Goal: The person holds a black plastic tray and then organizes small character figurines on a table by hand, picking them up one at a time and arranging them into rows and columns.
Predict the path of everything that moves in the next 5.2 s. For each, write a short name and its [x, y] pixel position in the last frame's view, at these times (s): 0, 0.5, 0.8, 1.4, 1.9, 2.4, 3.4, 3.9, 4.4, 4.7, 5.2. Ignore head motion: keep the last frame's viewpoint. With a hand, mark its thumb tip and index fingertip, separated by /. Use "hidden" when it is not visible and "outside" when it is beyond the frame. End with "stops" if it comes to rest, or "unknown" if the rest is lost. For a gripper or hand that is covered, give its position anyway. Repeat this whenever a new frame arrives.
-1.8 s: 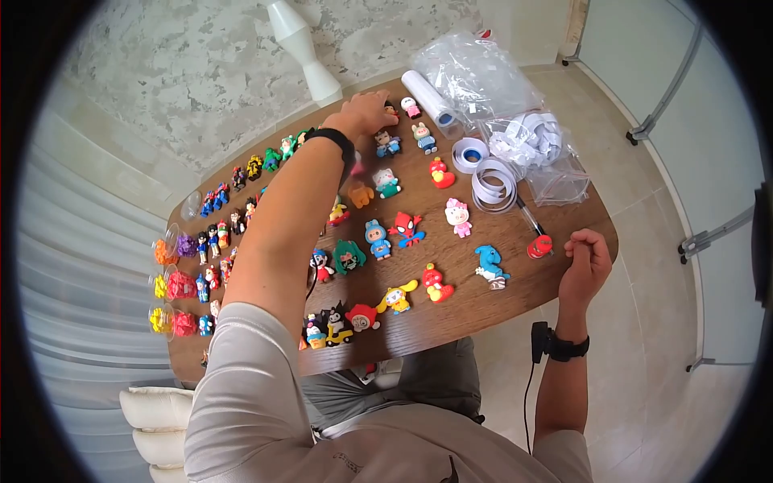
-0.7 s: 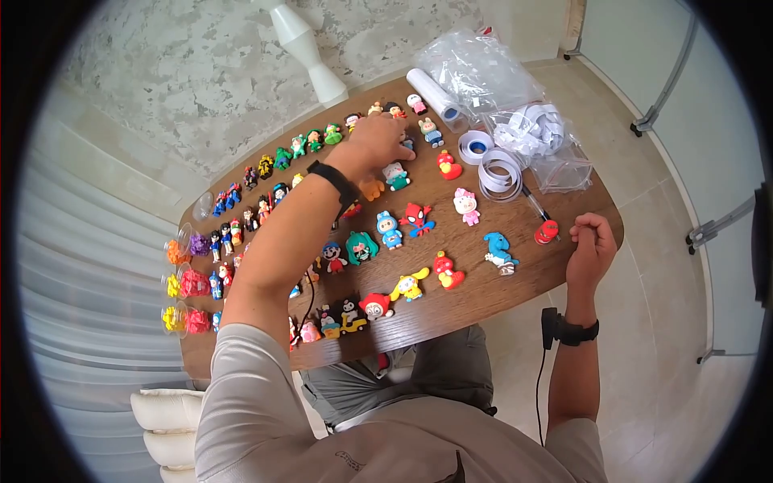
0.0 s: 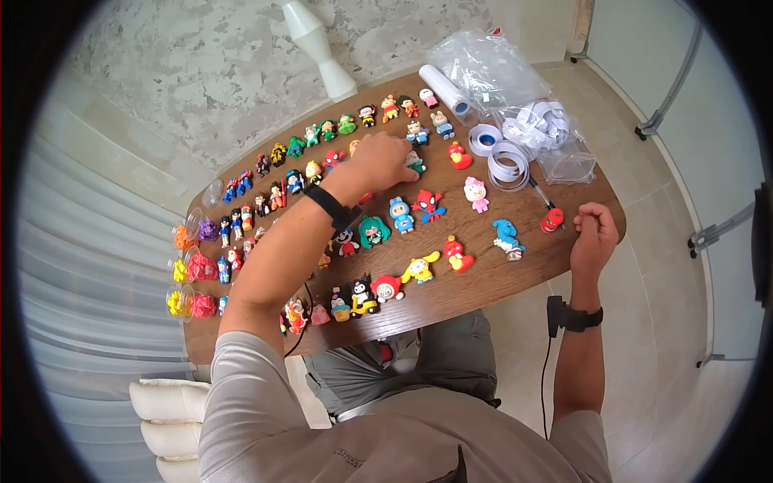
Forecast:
large Spider-Man figurine: [428, 205] [428, 205] [434, 206] [447, 199] stops
left hand: [414, 176]/[402, 158] [427, 183]/[413, 162] [432, 224]/[424, 193] [447, 206]/[434, 188] [464, 277]/[446, 244] [453, 249]/[444, 220] [384, 119]/[380, 94] [388, 119]/[384, 94] [389, 119]/[384, 95] [385, 117]/[379, 95] [378, 157]/[375, 136]

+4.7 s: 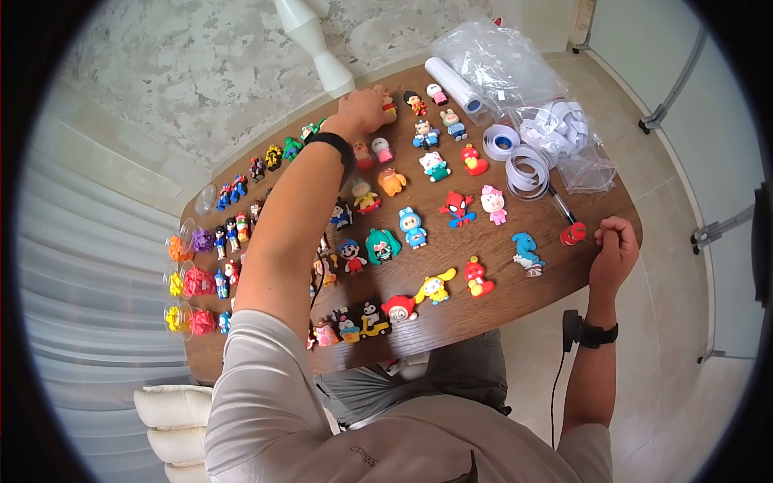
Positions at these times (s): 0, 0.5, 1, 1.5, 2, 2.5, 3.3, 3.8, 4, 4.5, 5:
orange bear figurine: [393, 181] [393, 181] [393, 181] [393, 181] [393, 181] [393, 181] [394, 181] [405, 160] [403, 162] stops
white-headed figurine in pink: [383, 150] [384, 149] [398, 129] stops
left hand: [389, 116]/[382, 90] [384, 161]/[380, 137] [400, 141]/[394, 118] [398, 186]/[383, 167] [400, 180]/[389, 158] [400, 144]/[393, 119] [398, 187]/[385, 165] [404, 168]/[393, 154] [405, 171]/[393, 156] [413, 243]/[397, 216] [412, 229]/[399, 202]

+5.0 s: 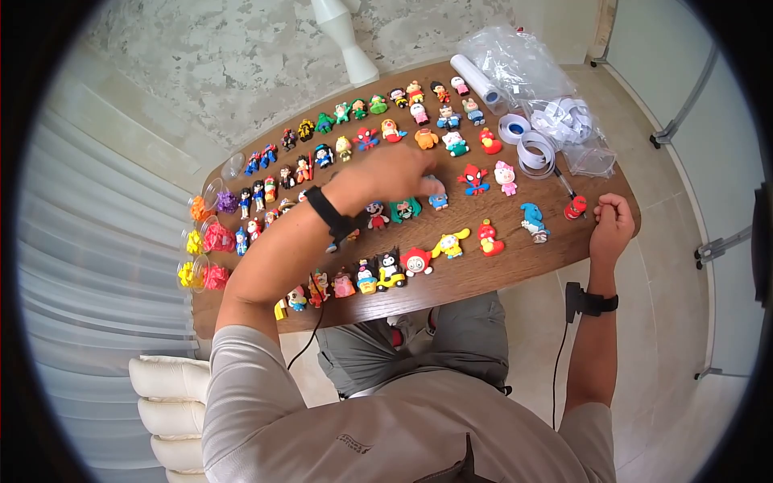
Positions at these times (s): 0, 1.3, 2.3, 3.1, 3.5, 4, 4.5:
light blue bunny figurine: [437, 196] [440, 190] [437, 178] stops
left hand: [434, 189]/[424, 167] [442, 206]/[426, 179] [452, 263]/[440, 240] [403, 212]/[395, 188] [366, 147]/[358, 141] [370, 111]/[365, 90] [379, 114]/[373, 95]

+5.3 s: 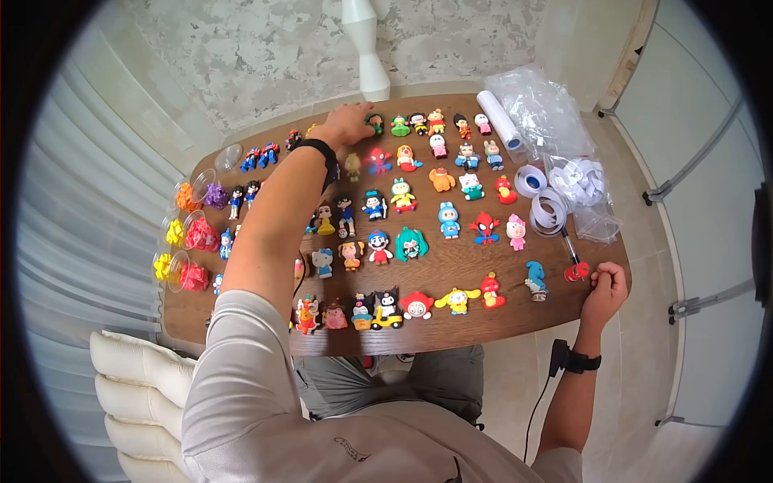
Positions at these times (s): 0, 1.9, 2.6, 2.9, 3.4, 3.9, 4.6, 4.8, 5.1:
black-haired figurine in red: [463, 126] [463, 126] [463, 126] [463, 126] [471, 124] [477, 122] [488, 127] stops
orange-haired mermaid figurine: [407, 158] [413, 153] hidden hidden hidden hidden [433, 153] stops
left hand: [373, 129]/[371, 106] [413, 158]/[403, 142] [464, 125]/[460, 110] [476, 128]/[470, 106] [470, 139]/[467, 115] [472, 134]/[472, 113] [469, 161]/[468, 139] [472, 167]/[469, 145] [481, 161]/[479, 143]

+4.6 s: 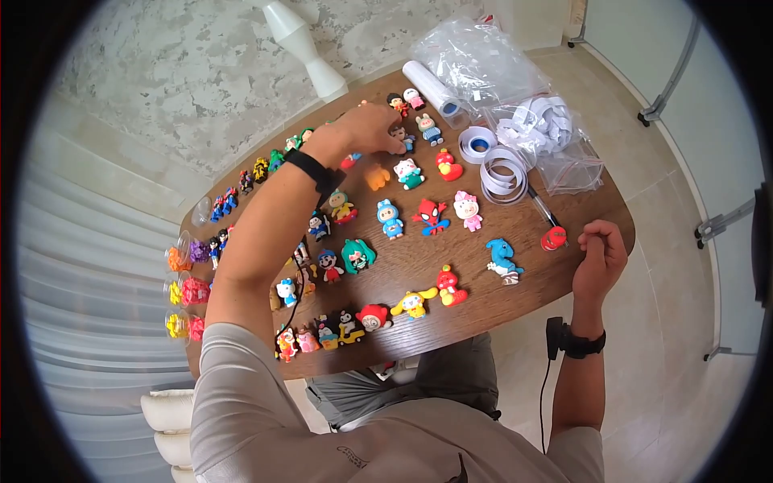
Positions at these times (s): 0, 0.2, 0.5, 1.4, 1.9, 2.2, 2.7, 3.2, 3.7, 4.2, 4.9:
white cat figurine in teal: [409, 174] [409, 174] [409, 174] [409, 174] [409, 173] [409, 173] [409, 172] [416, 160] stops
pink Hello Kitty figurine: [467, 210] [467, 210] [467, 210] [467, 210] [467, 210] [467, 210] [467, 210] [467, 210] [467, 210] [474, 204] [469, 189]
left hand: [399, 147]/[395, 122] [404, 151]/[399, 128] [412, 142]/[409, 122] [438, 140]/[430, 115] [448, 175]/[435, 149] [452, 172]/[441, 148] [408, 183]/[397, 158] [413, 175]/[409, 147] [450, 185]/[436, 169] [465, 212]/[455, 189] [436, 203]/[427, 175]

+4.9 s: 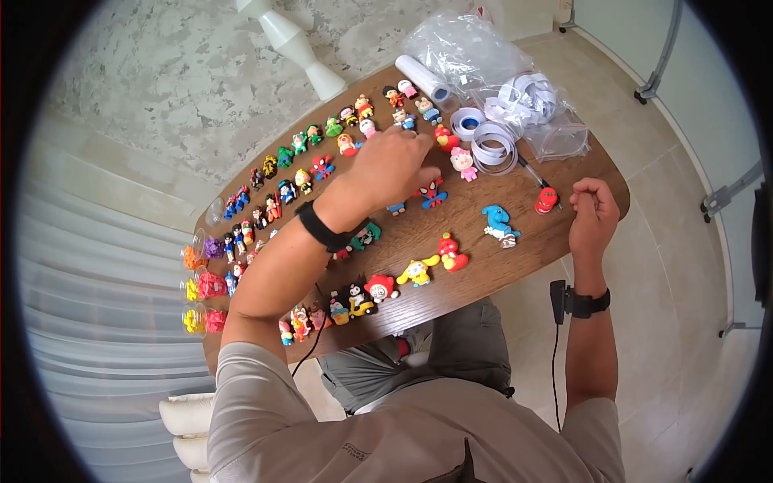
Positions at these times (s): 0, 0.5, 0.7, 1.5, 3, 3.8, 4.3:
large Spider-Man figurine: [431, 191] [430, 172] stops
blue dolphin figurine: [499, 226] [499, 226] [499, 226] [488, 199] stops
left hand: [431, 174]/[422, 151] [426, 185]/[417, 160] [442, 189]/[430, 155] [487, 214]/[470, 184] [374, 110]/[364, 95] [369, 128]/[360, 113] [381, 132]/[374, 115]

